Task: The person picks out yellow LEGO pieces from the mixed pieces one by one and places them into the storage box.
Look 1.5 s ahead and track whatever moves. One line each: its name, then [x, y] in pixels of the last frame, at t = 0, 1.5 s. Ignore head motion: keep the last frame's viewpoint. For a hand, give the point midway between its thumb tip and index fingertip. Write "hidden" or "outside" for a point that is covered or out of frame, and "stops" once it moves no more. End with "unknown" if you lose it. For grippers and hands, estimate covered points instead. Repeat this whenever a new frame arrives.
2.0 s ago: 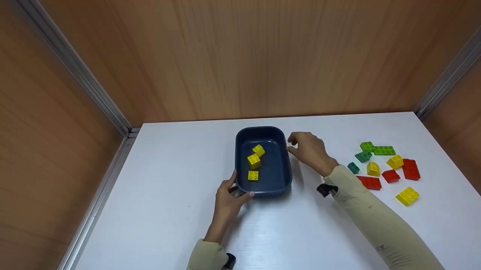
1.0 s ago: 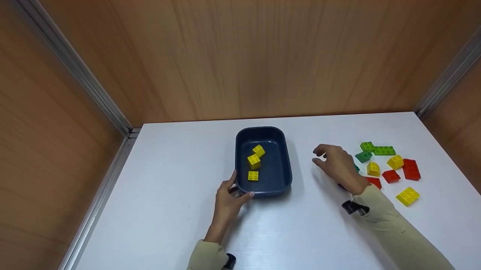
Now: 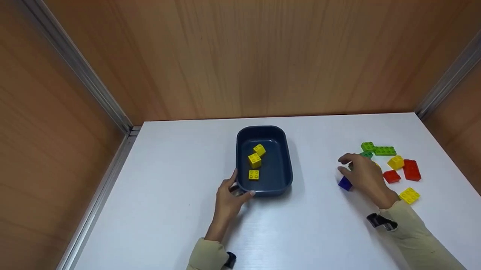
right hand: [335, 166] [367, 167]

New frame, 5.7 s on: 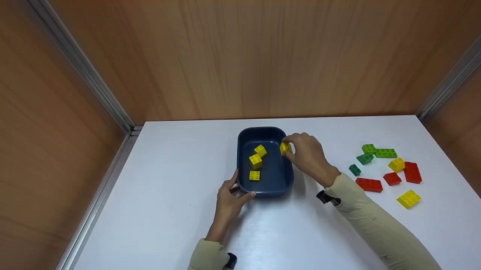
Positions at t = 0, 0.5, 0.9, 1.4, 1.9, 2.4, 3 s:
yellow LEGO brick: [285, 149] [278, 149] [274, 150] [269, 149] [266, 152] [268, 158] [270, 161]
right hand: [280, 147] [272, 147] [268, 148] [264, 149] [263, 150] stops

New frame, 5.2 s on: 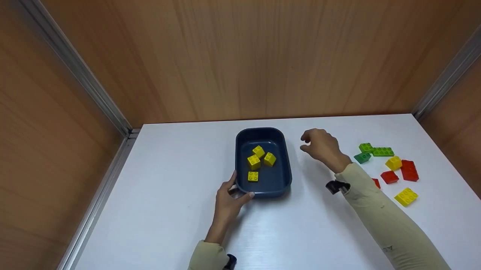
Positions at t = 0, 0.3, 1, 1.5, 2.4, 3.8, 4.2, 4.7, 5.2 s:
right hand: [299, 144] [310, 145] [333, 153] [351, 156] [375, 157] [384, 161] [392, 162] [392, 161] [389, 158]

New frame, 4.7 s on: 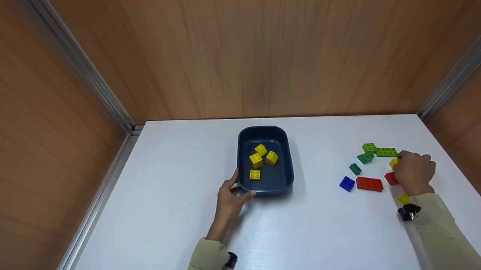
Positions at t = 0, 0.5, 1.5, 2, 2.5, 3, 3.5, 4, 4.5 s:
yellow LEGO brick: [395, 163] [391, 160] [365, 151] [349, 149] [333, 149] [318, 151] [304, 153] [294, 157] [285, 159]
right hand: [396, 162] [393, 158] [362, 150] [345, 147] [330, 148] [313, 149] [299, 153] [287, 157] [278, 159]

